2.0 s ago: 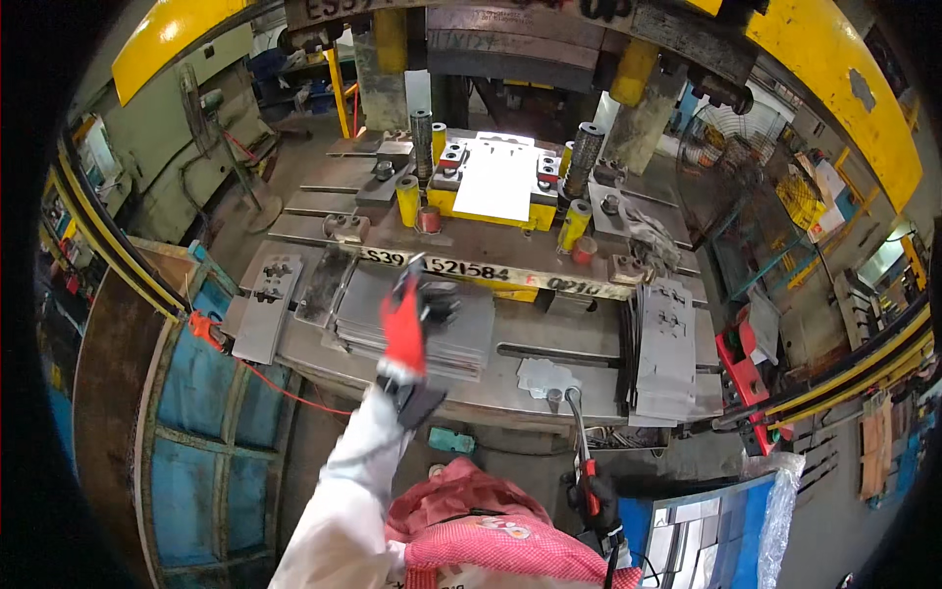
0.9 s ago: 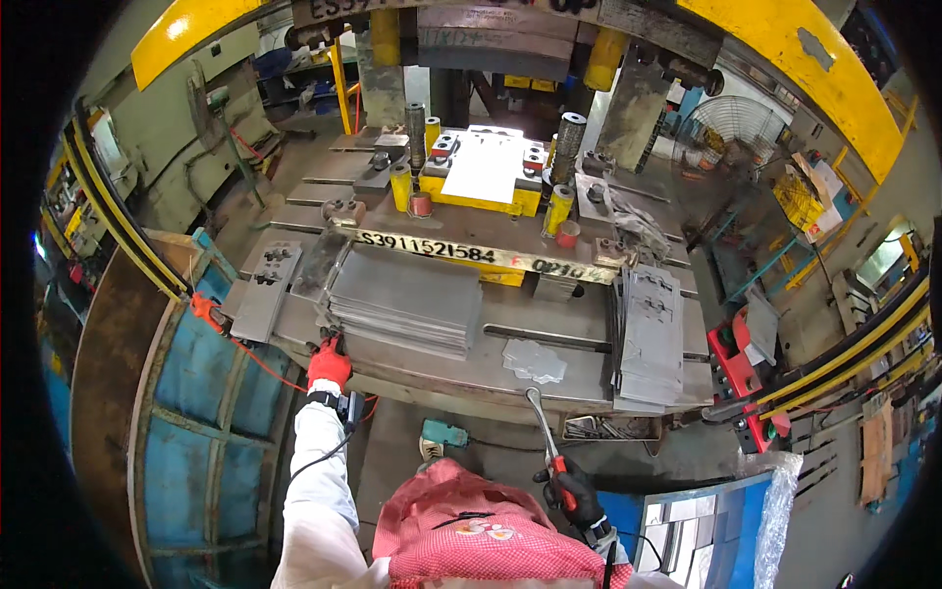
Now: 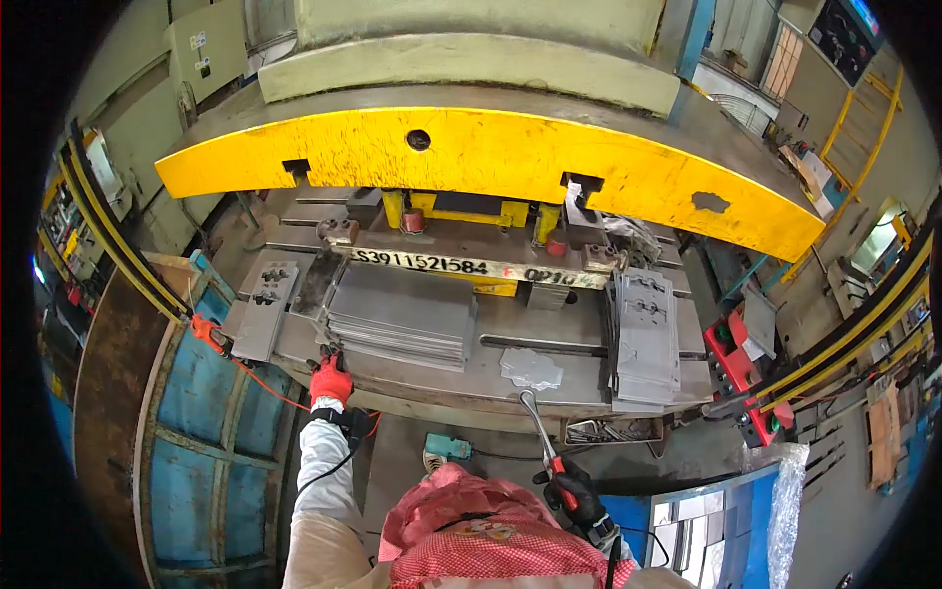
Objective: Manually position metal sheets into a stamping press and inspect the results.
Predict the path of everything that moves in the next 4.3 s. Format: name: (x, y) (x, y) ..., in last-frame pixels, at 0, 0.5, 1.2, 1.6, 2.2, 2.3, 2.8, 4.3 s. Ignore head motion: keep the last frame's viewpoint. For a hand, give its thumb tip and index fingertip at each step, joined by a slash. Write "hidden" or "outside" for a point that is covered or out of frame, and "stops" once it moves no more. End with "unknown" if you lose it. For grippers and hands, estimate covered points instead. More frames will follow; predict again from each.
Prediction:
red-handled magnetic pickup tool: (552, 451) (553, 446) (518, 188) (580, 356) (594, 411) (597, 397) (501, 412) (527, 269)
rectangular steel sheet: (472, 177) (472, 177) (472, 177) (472, 177) (433, 202) (425, 253) (414, 355) (465, 191)
small stamped steel part: hidden hidden (480, 157) (536, 275) (530, 367) stops
left hand: (344, 372)/(336, 351) (341, 371)/(333, 350) (344, 385)/(333, 378) (450, 226)/(467, 229) (395, 250)/(396, 236) (346, 264)/(347, 250) (398, 280)/(415, 272) (449, 235)/(480, 234)
right hand: (560, 478)/(549, 458) (566, 472)/(550, 460) (524, 189)/(519, 185) (583, 389)/(575, 367) (587, 443)/(590, 424) (589, 438)/(593, 408) (523, 456)/(509, 413) (540, 284)/(532, 271)

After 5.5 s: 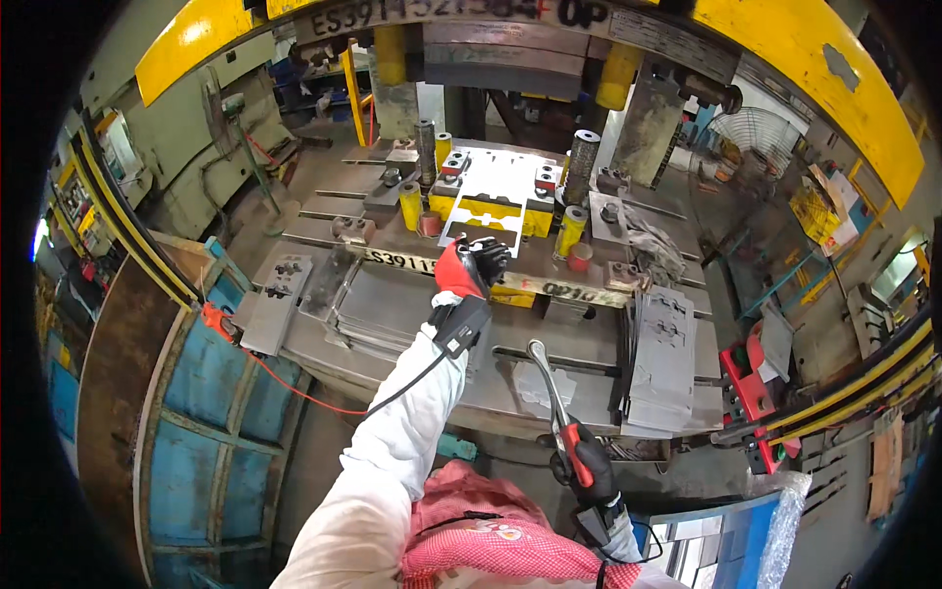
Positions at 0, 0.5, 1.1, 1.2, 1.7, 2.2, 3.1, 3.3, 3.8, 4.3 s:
red-handled magnetic pickup tool: (561, 412) (586, 433) (577, 456) (574, 458) (568, 454) (573, 457) (537, 217) (542, 188) (580, 432) (592, 390)
rectangular steel sheet: (492, 197) (496, 198) (488, 196) (490, 197) (489, 197) (493, 211) (481, 199) (497, 197) (485, 203) (346, 381)
small stamped steel part: hidden hidden hidden hidden hidden hidden hidden (502, 158) (547, 366) (526, 380)
left hand: (461, 237)/(492, 238) (458, 232)/(492, 235) (454, 233)/(484, 235) (456, 233)/(486, 235) (468, 235)/(493, 235) (502, 260)/(501, 247) (458, 243)/(488, 245) (467, 248)/(498, 248) (479, 248)/(487, 240) (327, 430)/(323, 407)
right hand: (582, 447)/(563, 420) (606, 463)/(586, 443) (599, 480)/(574, 471) (595, 483)/(571, 473) (589, 479)/(567, 467) (591, 485)/(572, 475) (552, 238)/(544, 229) (546, 207)/(540, 193) (582, 461)/(581, 441) (528, 387)/(532, 374)

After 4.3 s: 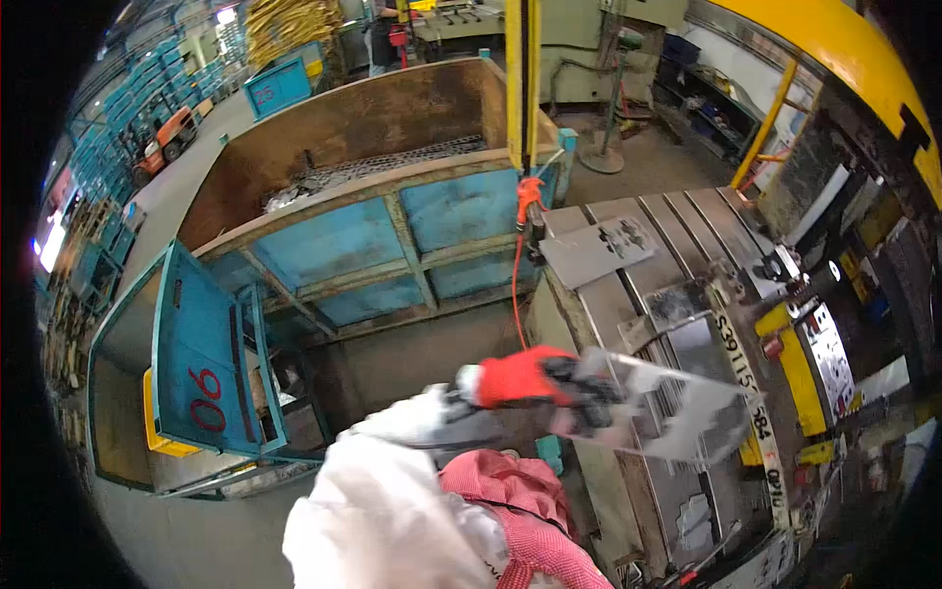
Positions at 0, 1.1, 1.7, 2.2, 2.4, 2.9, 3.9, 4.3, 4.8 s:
red-handled magnetic pickup tool: (706, 561) (720, 496) (662, 549) (747, 524) (764, 503) (763, 490) (675, 568) outside (637, 584)
rectangular steel sheet: (706, 386) (706, 386) (701, 416) (822, 400) (819, 384) (826, 379) (815, 379) stops
left hand: (570, 404)/(581, 380) (599, 429)/(604, 419) (657, 463)/(672, 455) (775, 400)/(783, 403) (778, 373)/(785, 384) (786, 403)/(785, 426) (789, 384)/(795, 398) (793, 377)/(796, 395) (795, 377)/(799, 397)
right hand: (688, 517)/(694, 507) (705, 519)/(713, 501) (634, 582)/(659, 556) (724, 554)/(731, 528) (748, 535)/(750, 510) (751, 518)/(752, 494) outside/(651, 577) outside outside

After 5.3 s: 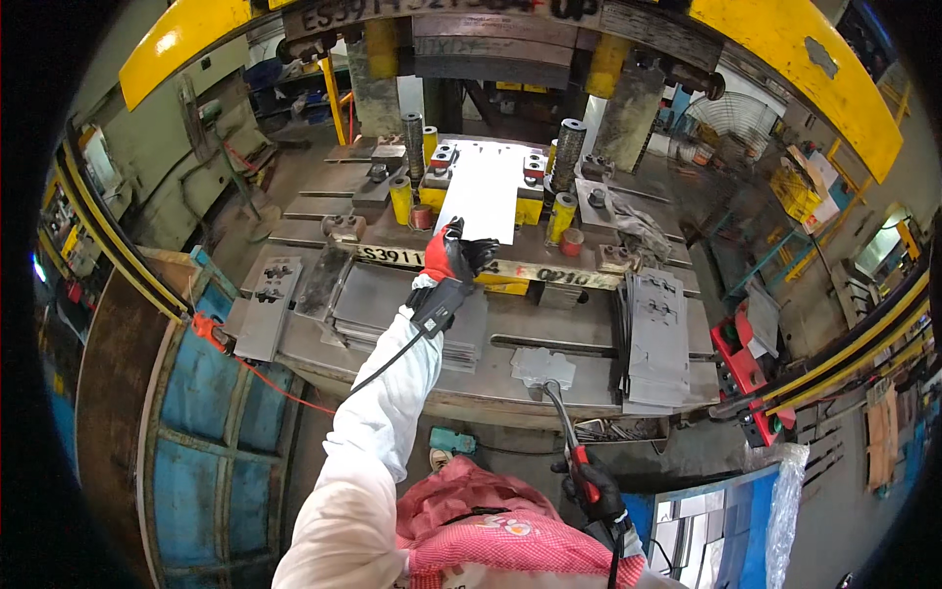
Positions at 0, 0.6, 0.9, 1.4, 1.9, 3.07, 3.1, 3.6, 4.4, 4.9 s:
red-handled magnetic pickup tool: (574, 442) (575, 441) (576, 445) (575, 380) (536, 190) (578, 428) (578, 428) (579, 429) (589, 444) (589, 441)
small stamped steel part: hidden hidden hidden hidden (505, 158) (543, 367) stops
left hand: (458, 219)/(476, 214) (455, 221)/(469, 217) (445, 219)/(459, 214) (459, 217)/(473, 209) (472, 220)/(492, 220) (468, 195)/(487, 193) (468, 194)/(487, 193) (436, 216)/(454, 222) (339, 387)/(328, 353) (336, 379)/(326, 352)
right hand: (585, 468)/(572, 458) (587, 471)/(574, 456) (588, 474)/(575, 457) (590, 415)/(576, 385) (539, 200)/(535, 184) (579, 456)/(576, 442) (580, 456)/(577, 442) (585, 458)/(577, 445) (591, 468)/(588, 452) (590, 465)/(586, 455)

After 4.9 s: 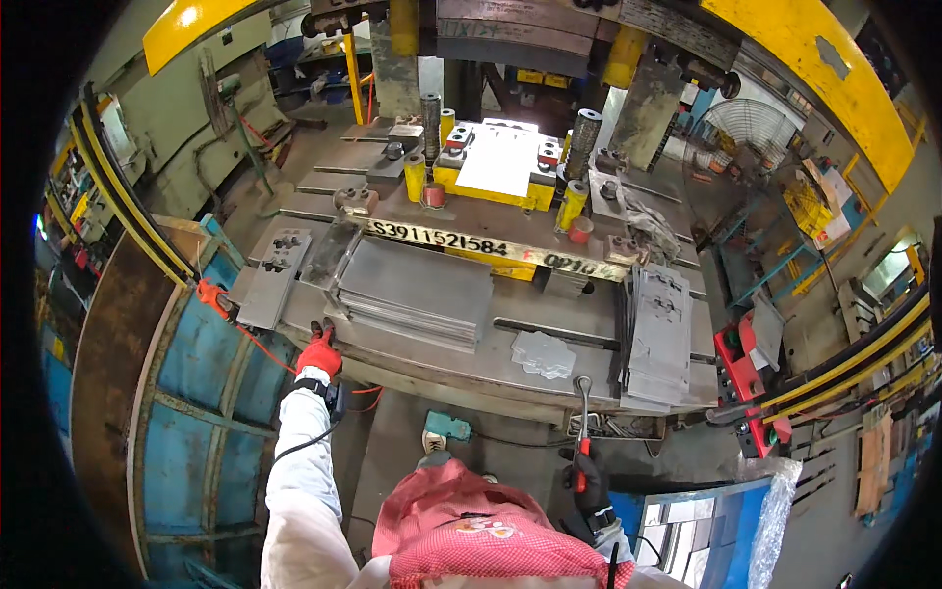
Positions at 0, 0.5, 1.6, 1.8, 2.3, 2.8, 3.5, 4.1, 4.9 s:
red-handled magnetic pickup tool: (584, 433) (585, 435) (588, 431) (593, 375) (540, 158) (575, 406) (593, 404) (530, 352) (535, 206)
rectangular steel sheet: (500, 158) (500, 158) (500, 158) (500, 158) (500, 158) (500, 158) (486, 183) (462, 284) (487, 169)
small stamped steel part: hidden hidden hidden hidden (504, 134) (553, 329) (544, 352) stops
left hand: (337, 353)/(329, 326) (334, 356)/(330, 325) (335, 353)/(330, 325) (335, 355)/(330, 328) (337, 358)/(327, 334) (441, 246)/(453, 235) (432, 200)/(432, 185) (439, 192)/(462, 199) (472, 210)/(502, 214)
right hand: (583, 457)/(580, 447) (582, 456)/(577, 445) (577, 458)/(583, 438) (580, 413)/(592, 378) (543, 166)/(537, 168) (568, 432)/(573, 411) (577, 440)/(596, 410) (534, 405)/(526, 358) (537, 222)/(532, 215)

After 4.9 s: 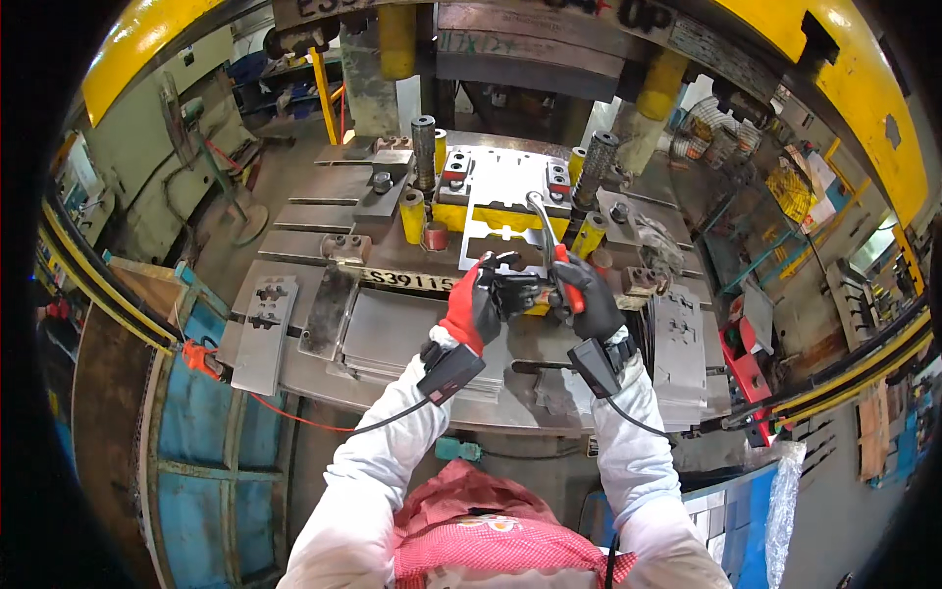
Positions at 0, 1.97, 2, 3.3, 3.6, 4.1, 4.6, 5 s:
red-handled magnetic pickup tool: (556, 247) (612, 472) (612, 471) (571, 224) (572, 215) (605, 445) (594, 395) (544, 366)
rectangular steel sheet: (503, 211) (506, 205) (507, 205) (502, 208) (497, 213) (346, 361) (77, 410) hidden
small stamped steel part: hidden hidden hidden (516, 172) (531, 149) (568, 383) (562, 392) hidden
left hand: (487, 255)/(519, 257) (477, 246)/(503, 247) (477, 245)/(503, 246) (474, 252)/(503, 255) (486, 272)/(497, 264) (260, 442)/(274, 409) (108, 430)/(111, 418) (327, 423)/(340, 417)
right hand: (562, 268)/(552, 256) (618, 497)/(608, 483) (618, 496)/(607, 483) (577, 246)/(564, 232) (582, 245)/(572, 224) (607, 469)/(601, 459) (593, 425)/(591, 398) (555, 395)/(548, 365)

